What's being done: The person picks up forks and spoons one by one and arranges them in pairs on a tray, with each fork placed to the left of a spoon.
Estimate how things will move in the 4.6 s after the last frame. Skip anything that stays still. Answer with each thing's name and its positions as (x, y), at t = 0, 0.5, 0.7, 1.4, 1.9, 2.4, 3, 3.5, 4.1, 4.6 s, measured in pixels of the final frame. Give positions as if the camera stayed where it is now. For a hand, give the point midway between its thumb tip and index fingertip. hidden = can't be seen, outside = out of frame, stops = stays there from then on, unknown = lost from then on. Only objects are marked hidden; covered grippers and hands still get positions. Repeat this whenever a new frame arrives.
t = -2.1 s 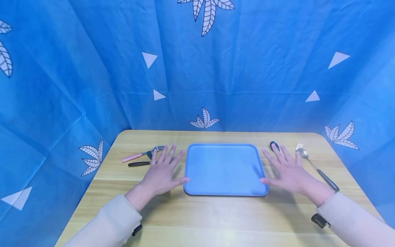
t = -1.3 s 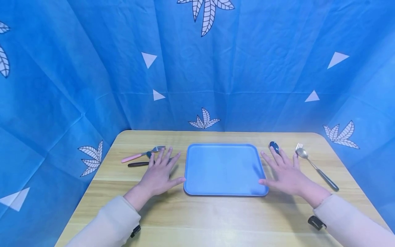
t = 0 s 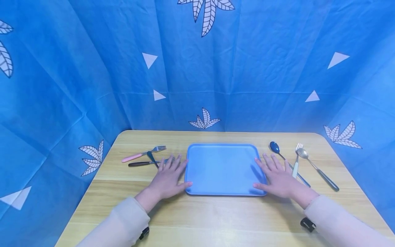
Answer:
left hand: (187, 171) (189, 173) (189, 174) (189, 175) (189, 173) (186, 170) (185, 171) (185, 171) (185, 170) (179, 165)

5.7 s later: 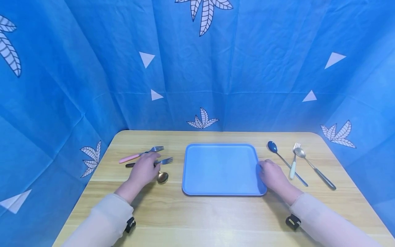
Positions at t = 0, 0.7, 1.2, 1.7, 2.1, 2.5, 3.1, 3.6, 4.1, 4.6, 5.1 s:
pink-handled fork: (141, 154) (141, 154) (143, 153) (142, 154) (142, 153) (142, 154) (139, 153) (138, 151) (145, 151) (154, 154) (159, 155)
left hand: (157, 161) (146, 157) (140, 155) (138, 154) (137, 155) (137, 155) (134, 156) (134, 154) (141, 154) (149, 155) (154, 157)

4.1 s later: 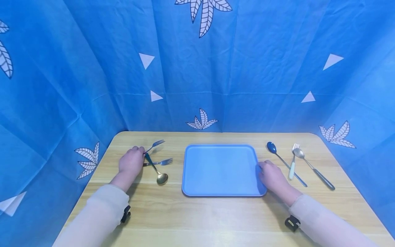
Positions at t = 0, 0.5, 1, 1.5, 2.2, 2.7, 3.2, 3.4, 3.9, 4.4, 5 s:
pink-handled fork: (145, 152) (153, 155) (158, 156) (165, 157) (172, 160) (178, 162) (182, 163) (184, 163) (188, 164) (192, 166) (194, 167)
left hand: (140, 155) (149, 156) (154, 158) (160, 159) (168, 162) (173, 164) (179, 165) (181, 166) (185, 168) (189, 171) (191, 170)

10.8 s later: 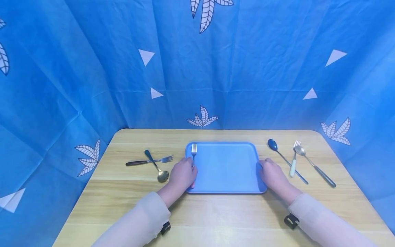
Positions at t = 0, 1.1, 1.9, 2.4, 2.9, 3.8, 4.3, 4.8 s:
gold spoon with dark green handle: (156, 165) (156, 165) (156, 165) (156, 165) (156, 165) (160, 165) (161, 165) (165, 165)
left hand: (191, 168) (188, 169) (171, 167) (165, 167) (159, 168) (156, 169) (158, 170) (162, 168)

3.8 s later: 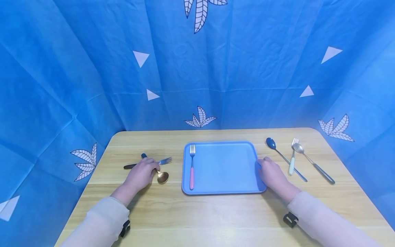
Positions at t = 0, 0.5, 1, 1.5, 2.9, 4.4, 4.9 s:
gold spoon with dark green handle: (154, 168) (155, 168) (159, 168) (161, 169) (165, 169) (178, 174) (184, 172)
left hand: (154, 172) (157, 172) (160, 170) (163, 170) (165, 167) (179, 168) (185, 166)

